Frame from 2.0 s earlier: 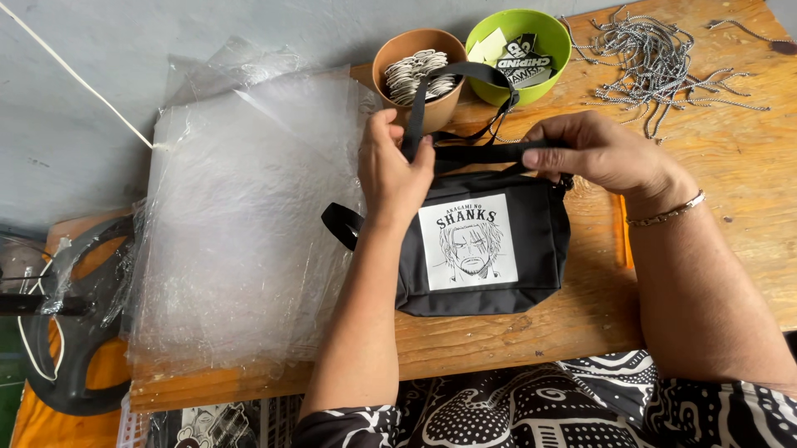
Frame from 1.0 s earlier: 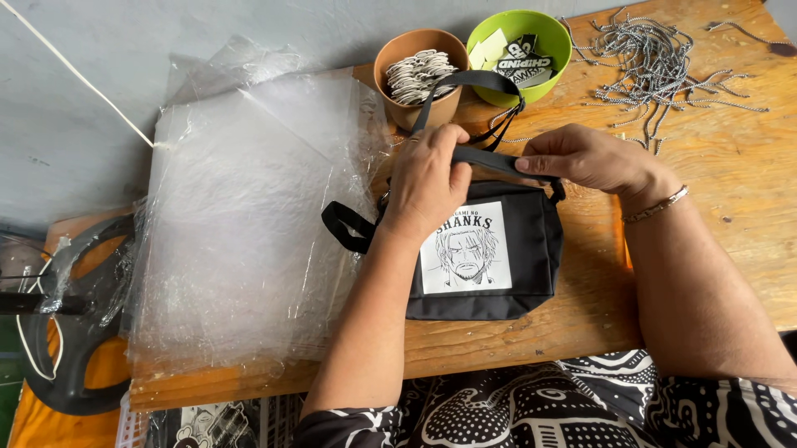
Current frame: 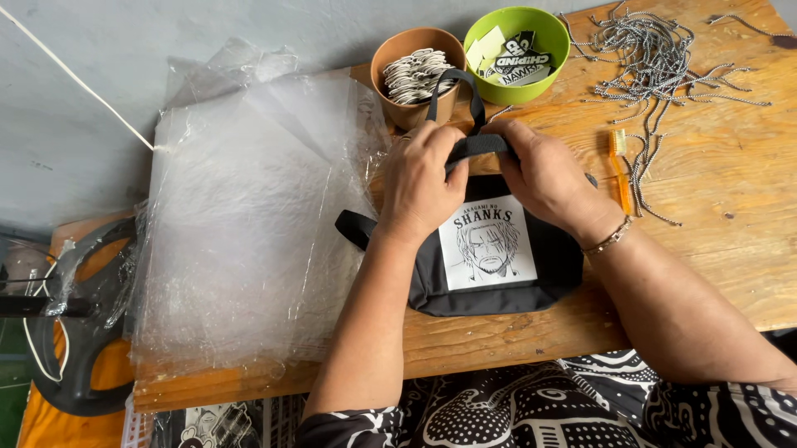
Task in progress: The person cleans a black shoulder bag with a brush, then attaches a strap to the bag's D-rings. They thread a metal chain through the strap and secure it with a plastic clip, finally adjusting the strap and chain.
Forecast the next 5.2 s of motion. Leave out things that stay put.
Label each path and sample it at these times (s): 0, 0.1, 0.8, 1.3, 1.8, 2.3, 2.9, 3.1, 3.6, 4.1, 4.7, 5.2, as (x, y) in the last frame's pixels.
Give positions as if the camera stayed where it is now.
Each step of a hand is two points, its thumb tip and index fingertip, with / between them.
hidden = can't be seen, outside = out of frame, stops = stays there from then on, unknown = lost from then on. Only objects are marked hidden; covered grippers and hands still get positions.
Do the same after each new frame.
black bag strap: (473, 146) (472, 149) (478, 160) (494, 126) (484, 132) (494, 121) (487, 108) (480, 110) (483, 114) (478, 105) (482, 123) (484, 113)
left hand: (465, 162)/(461, 143) (480, 167)/(462, 151) (485, 175)/(470, 171) (461, 160)/(448, 150) (479, 162)/(433, 166) (463, 157)/(456, 144) (433, 137)/(446, 142) (428, 136)/(424, 129) (422, 149)/(420, 145) (392, 128)/(369, 85) (453, 136)/(464, 127) (443, 126)/(439, 118)
right hand: (496, 154)/(483, 126) (506, 149)/(490, 131) (509, 164)/(493, 124) (584, 101)/(563, 78) (573, 109)/(549, 100) (584, 80)/(567, 80) (592, 80)/(576, 70) (590, 85)/(573, 72) (609, 74)/(592, 68) (611, 86)/(598, 76) (494, 154)/(503, 94) (534, 117)/(533, 106)

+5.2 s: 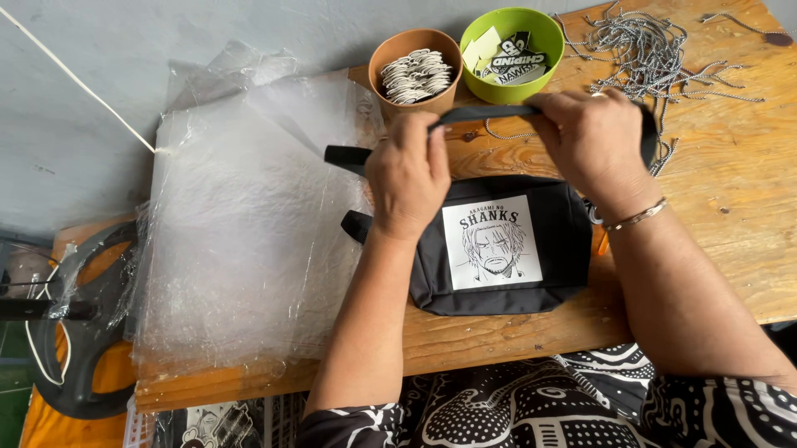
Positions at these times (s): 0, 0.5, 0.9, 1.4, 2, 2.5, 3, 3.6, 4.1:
black bag strap: (481, 112) (480, 83) (484, 107) (447, 121) (441, 125) (446, 132) (455, 138) (481, 77) (470, 97)
left hand: (440, 125)/(436, 116) (389, 132)/(391, 90) (463, 184)/(487, 96) (460, 160)/(453, 159) (453, 152)/(438, 155) (444, 139)/(431, 145) (458, 148)/(444, 146) (437, 143)/(420, 95) (380, 129)/(377, 118)
right hand: (531, 116)/(529, 104) (549, 123)/(549, 113) (507, 159)/(517, 163) (516, 166)/(523, 164) (532, 177)/(538, 176) (515, 192)/(517, 152) (523, 160)/(517, 133) (548, 107)/(534, 88) (588, 103)/(561, 72)

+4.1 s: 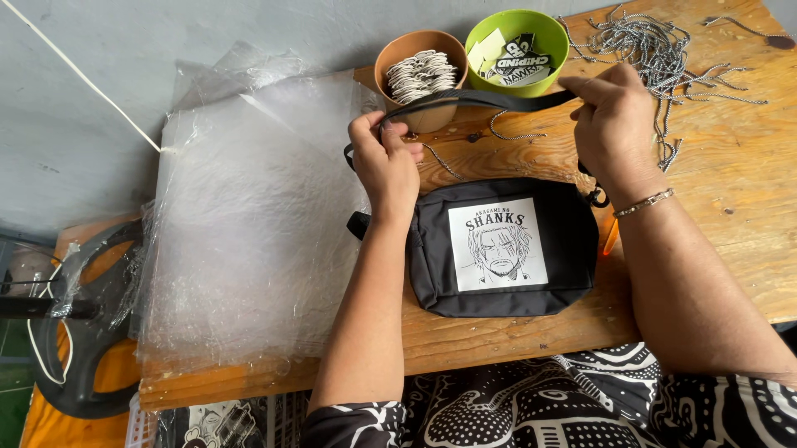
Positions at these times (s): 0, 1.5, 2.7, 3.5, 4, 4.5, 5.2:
black bag strap: (476, 97) (480, 160) (483, 130) (476, 154) (480, 155) (478, 155) (512, 179)
left hand: (386, 128)/(383, 117) (463, 162)/(477, 144) (414, 145)/(412, 126) (460, 143)/(470, 109) (470, 147)/(437, 88) (474, 170)/(473, 131) (483, 161)/(493, 132)
right hand: (593, 103)/(566, 73) (480, 167)/(477, 160) (532, 129)/(534, 120) (498, 153)/(499, 156) (493, 157)/(484, 127) (490, 156)/(485, 139) (498, 158)/(488, 156)

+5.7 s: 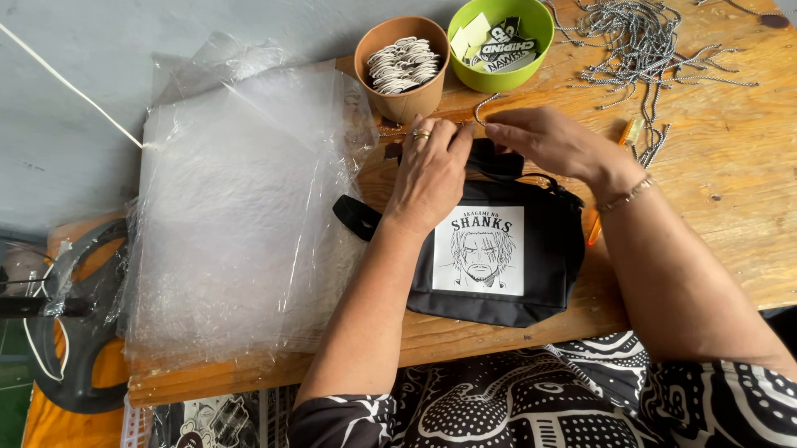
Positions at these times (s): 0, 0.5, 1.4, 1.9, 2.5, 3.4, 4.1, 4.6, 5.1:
black bag strap: (491, 161) (480, 154) (475, 146) (474, 139) (480, 151) (486, 158) (484, 147) (484, 161) (484, 153)
left hand: (455, 155)/(472, 128) (444, 158)/(451, 136) (442, 156)/(444, 130) (440, 156)/(441, 127) (465, 188)/(458, 152) (464, 170)/(471, 131) (460, 167)/(467, 133) (459, 167)/(467, 136) (446, 157)/(460, 140)
right hand: (487, 130)/(479, 126) (506, 172)/(500, 174) (485, 163)/(494, 185) (480, 168)/(482, 177) (466, 172)/(471, 161) (494, 167)/(482, 150) (482, 164)/(486, 145) (474, 142)/(478, 145) (493, 136)/(498, 138)

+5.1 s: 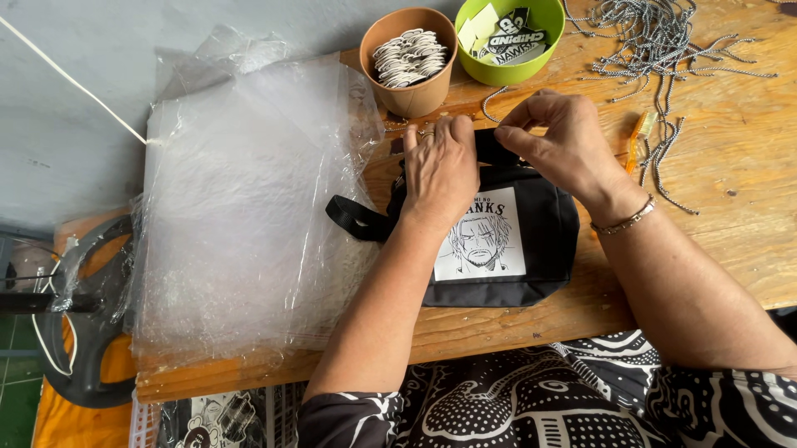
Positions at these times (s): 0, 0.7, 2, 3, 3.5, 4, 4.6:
left hand: (453, 151)/(467, 134) (465, 164)/(471, 141) (449, 152)/(459, 132) (464, 153)/(467, 140) (457, 150)/(472, 144) (453, 145)/(463, 131) (454, 172)/(449, 129)
right hand: (502, 130)/(506, 132) (513, 144)/(504, 138) (488, 169)/(480, 122) (485, 170)/(481, 141) (499, 157)/(491, 147) (500, 112)/(497, 139) (493, 153)/(501, 155)

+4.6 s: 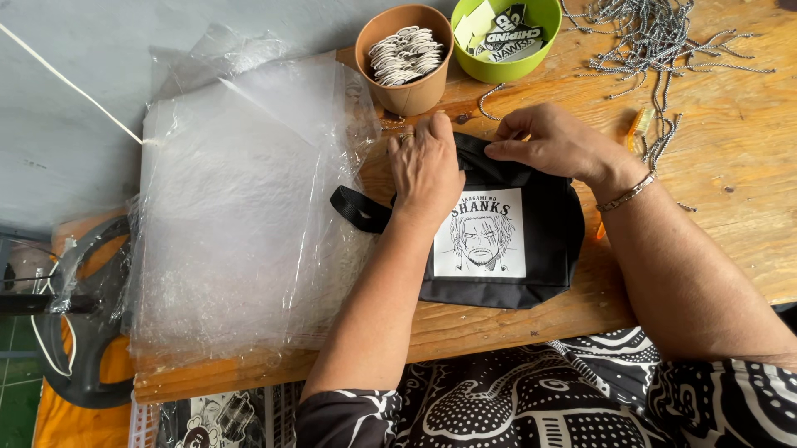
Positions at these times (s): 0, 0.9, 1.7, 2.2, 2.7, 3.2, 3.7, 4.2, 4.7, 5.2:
black shoulder bag with Shanks print: (488, 234) (484, 233) (494, 237) (506, 236) (486, 237) (474, 242) (493, 250) (506, 253) (495, 239) (486, 239)
black bag strap: (483, 157) (470, 153) (488, 150) (492, 143) (489, 135) (505, 145) (518, 175) (519, 165) (520, 153) (504, 159)
left hand: (451, 171)/(446, 128) (451, 178)/(442, 134) (477, 200)/(474, 175) (468, 188)/(503, 175) (468, 185)/(480, 179) (499, 199)/(481, 194) (500, 189)/(488, 186) (510, 186)/(476, 189) (496, 173)/(477, 165) (494, 172)/(483, 163)
right hand: (489, 151)/(497, 154) (482, 163)/(484, 150) (494, 157)/(493, 141) (501, 143)/(495, 133) (498, 137)/(495, 124) (508, 145)/(502, 134) (491, 173)/(485, 159) (496, 197)/(487, 186) (505, 196)/(487, 163) (496, 184)/(479, 158)

